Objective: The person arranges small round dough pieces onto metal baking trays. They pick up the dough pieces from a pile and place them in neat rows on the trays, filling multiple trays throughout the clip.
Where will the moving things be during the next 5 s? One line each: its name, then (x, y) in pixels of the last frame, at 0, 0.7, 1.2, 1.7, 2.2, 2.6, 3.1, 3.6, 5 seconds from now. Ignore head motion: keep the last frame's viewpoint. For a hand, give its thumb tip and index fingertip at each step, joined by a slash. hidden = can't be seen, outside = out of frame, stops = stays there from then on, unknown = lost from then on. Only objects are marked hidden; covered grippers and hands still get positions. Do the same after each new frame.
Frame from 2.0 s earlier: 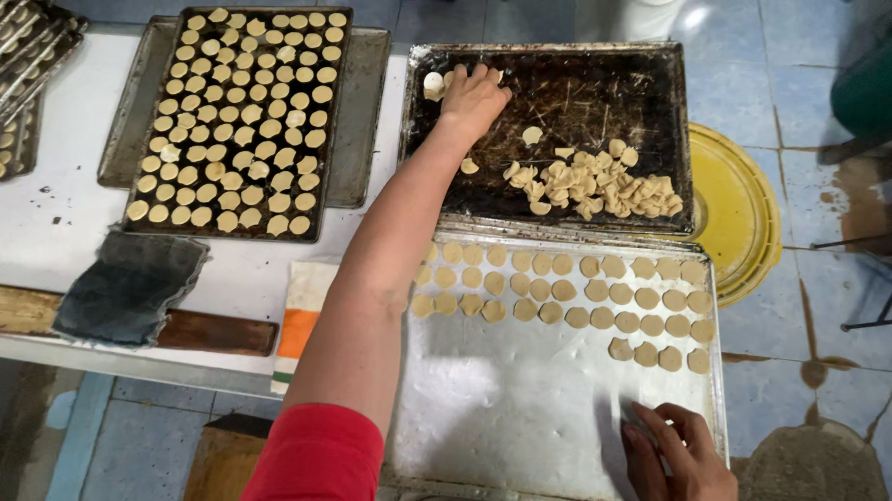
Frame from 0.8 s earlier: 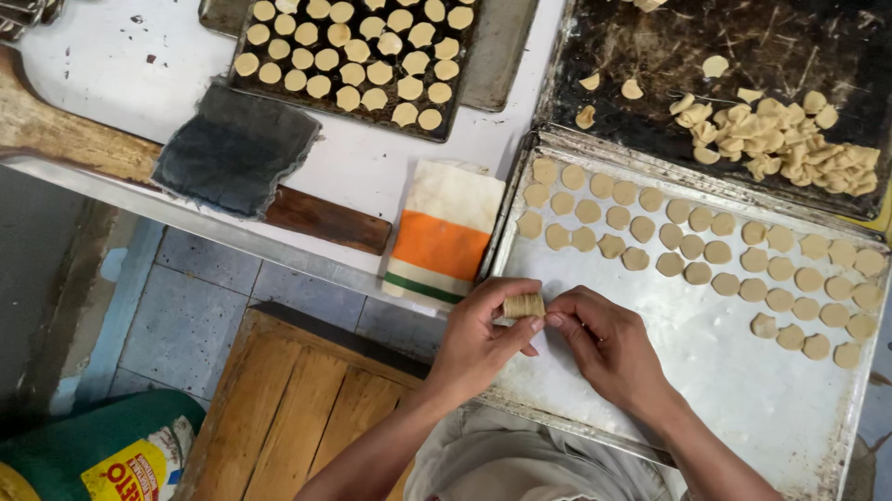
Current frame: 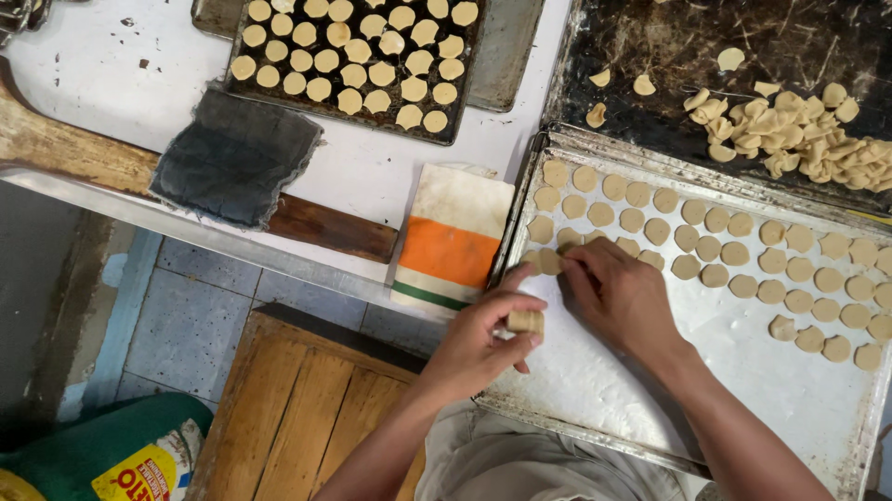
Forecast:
stack of dough discs: (524, 321) (516, 326) (522, 309) (508, 302) (554, 307) (573, 313) (605, 319) (655, 330) (749, 402)
left hand: (535, 340)/(543, 311) (531, 347)/(538, 312) (534, 326)/(538, 298) (526, 318)/(526, 289) (566, 326)/(570, 292) (582, 331)/(588, 299) (617, 340)/(623, 312) (661, 348)/(668, 315) (749, 421)/(770, 397)
right hand: (571, 265)/(569, 257) (571, 327)/(571, 304) (555, 327)/(556, 313) (562, 305)/(560, 304) (604, 300)/(605, 292) (607, 320)/(612, 312) (679, 308)/(686, 306) (677, 350)/(686, 342) (808, 354)/(818, 348)

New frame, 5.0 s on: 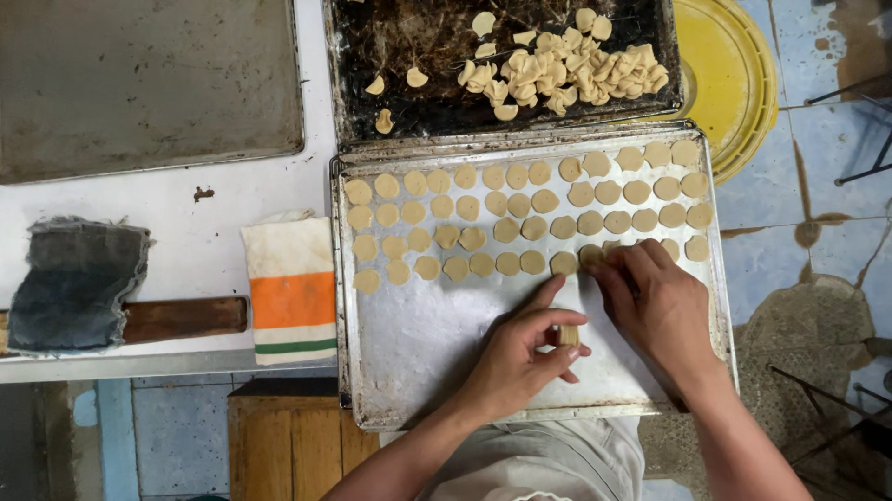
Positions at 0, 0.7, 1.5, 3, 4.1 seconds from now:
stack of dough discs: (567, 334) (474, 332) (340, 356) (441, 350) hidden
left hand: (570, 352)/(583, 322) (478, 349)/(482, 315) (339, 370)/(338, 370) (439, 354)/(446, 354) outside
right hand: (600, 271)/(608, 261) (486, 344)/(495, 336) (355, 354)/(361, 349) (490, 309)/(495, 304) (539, 329)/(544, 312)

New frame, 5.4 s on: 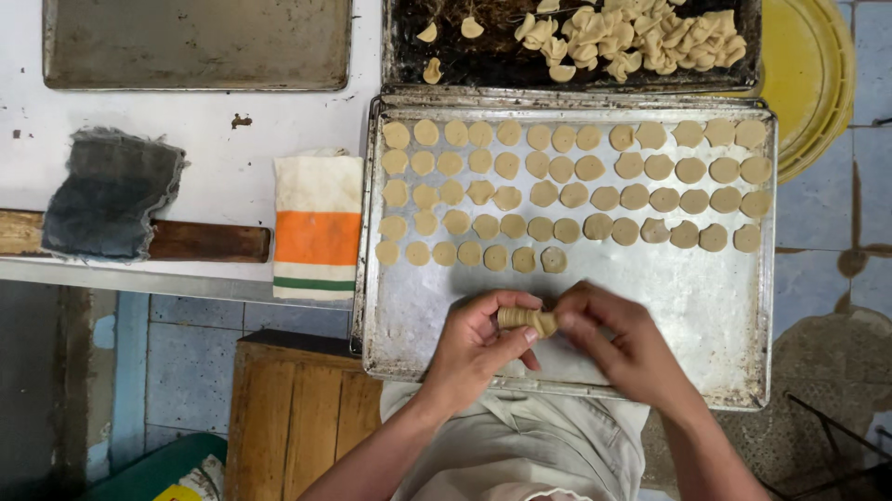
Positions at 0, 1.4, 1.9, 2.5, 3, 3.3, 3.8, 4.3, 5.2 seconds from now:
stack of dough discs: (520, 320) (628, 316) (641, 319) (664, 327) (632, 336) (518, 339) (339, 334) (355, 337) (381, 336)
left hand: (534, 333)/(539, 306) (638, 331)/(649, 303) (652, 333)/(659, 305) (676, 346)/(685, 318) (637, 354)/(649, 323) (523, 355)/(537, 325) (344, 348)/(349, 318) (363, 352)/(364, 321) (386, 351)/(391, 317)
right hand: (563, 317)/(560, 319) (672, 316)/(672, 306) (680, 333)/(687, 324) (783, 293)/(791, 294) (722, 315)/(722, 300) (582, 330)/(569, 327) (374, 292)/(382, 289) (392, 300)/(402, 294) (417, 325)/(428, 314)

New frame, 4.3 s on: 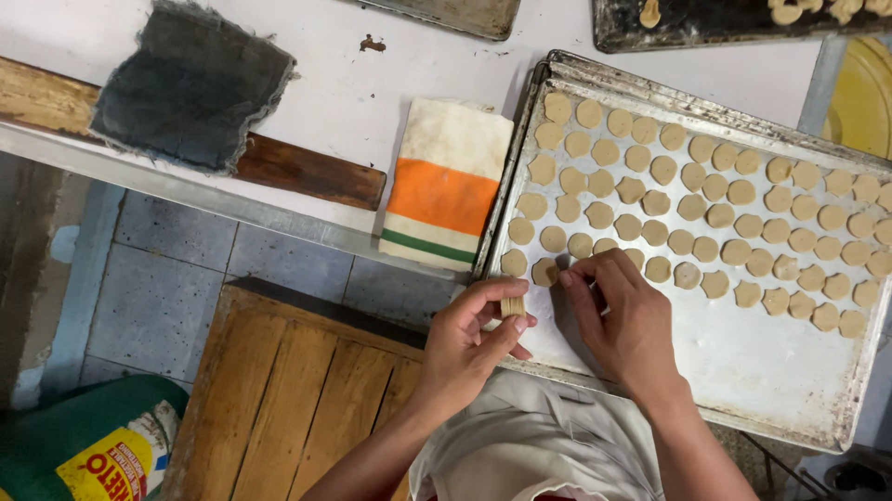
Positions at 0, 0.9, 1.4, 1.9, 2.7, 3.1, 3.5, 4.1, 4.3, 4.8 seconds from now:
stack of dough discs: (511, 306) (545, 312) (574, 313) (633, 315) (670, 327) (707, 339) (728, 342) hidden hidden hidden
left hand: (519, 324)/(523, 291) (551, 329)/(557, 293) (581, 330)/(587, 296) (634, 327)/(649, 293) (663, 337)/(666, 334) (704, 352)/(703, 357) (719, 354)/(725, 360) (774, 384)/(780, 377) (696, 263)/(709, 239) outside
right hand: (566, 275)/(574, 272) (582, 308)/(590, 298) (626, 292)/(644, 293) (655, 331)/(660, 322) (709, 333)/(718, 328) (756, 330)/(768, 319) (764, 370)/(768, 358) (813, 353)/(825, 360) (803, 352)/(813, 361) (780, 348)/(788, 344)

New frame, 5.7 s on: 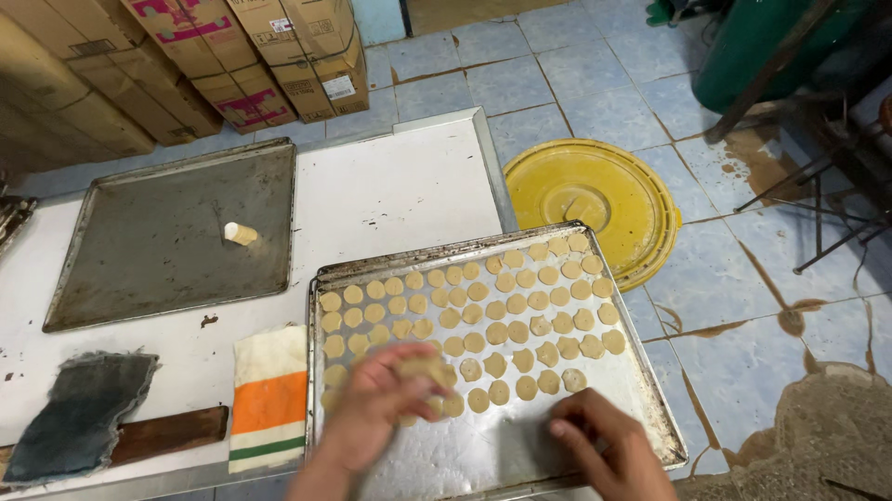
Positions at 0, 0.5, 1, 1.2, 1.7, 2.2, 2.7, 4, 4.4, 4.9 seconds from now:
stack of dough discs: (424, 373) (519, 449) (524, 451) (532, 456) (585, 464) (629, 470) (629, 470) outside outside outside
left hand: (426, 382)/(433, 354) (535, 467)/(535, 436) (537, 466)/(541, 440) (541, 471)/(546, 444) (598, 483)/(609, 452) (643, 488)/(654, 462) (643, 486)/(650, 460) outside/(340, 496) outside outside
right hand: (553, 426)/(558, 415) (549, 458)/(553, 460) (592, 439)/(590, 453) (648, 409)/(650, 404) (651, 395)/(654, 389) (670, 379)/(673, 374) (673, 386)/(672, 383) outside/(372, 500) (336, 494)/(344, 487) outside

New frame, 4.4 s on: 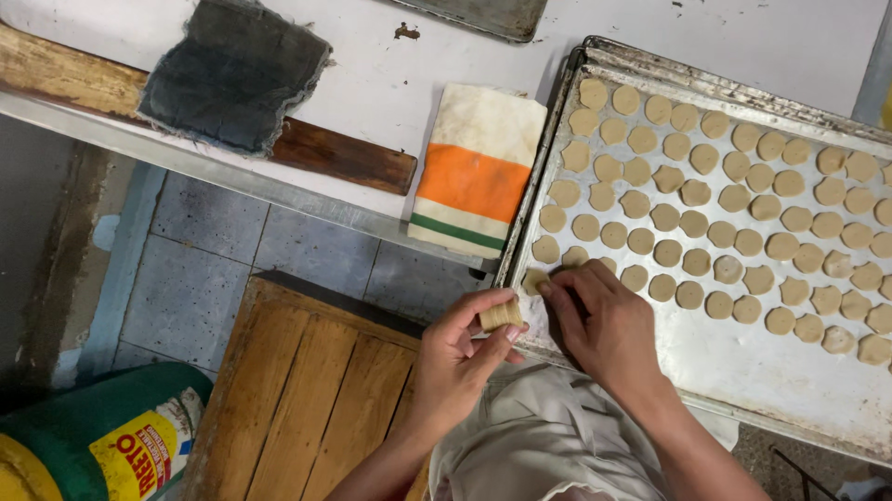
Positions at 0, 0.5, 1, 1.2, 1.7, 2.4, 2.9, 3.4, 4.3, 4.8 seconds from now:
stack of dough discs: (499, 315) (523, 330) (563, 341) (571, 343) (633, 356) (687, 369) (694, 360) (739, 373) (776, 398) (825, 406)
left hand: (513, 333)/(513, 296) (535, 348)/(539, 315) (573, 359)/(580, 325) (584, 362)/(591, 328) (638, 374)/(644, 343) (698, 387)/(704, 359) (695, 378)/(705, 344) (733, 388)/(726, 372) (767, 404)/(774, 405) (818, 417)/(817, 421)
right hand: (554, 290)/(560, 286) (570, 323)/(571, 315) (592, 354)/(603, 346) (634, 326)/(642, 326) (657, 375)/(665, 363) (741, 383)/(737, 384) (747, 362)/(755, 358) (766, 381)/(766, 375) (827, 388)/(839, 391) (848, 427)/(847, 415)

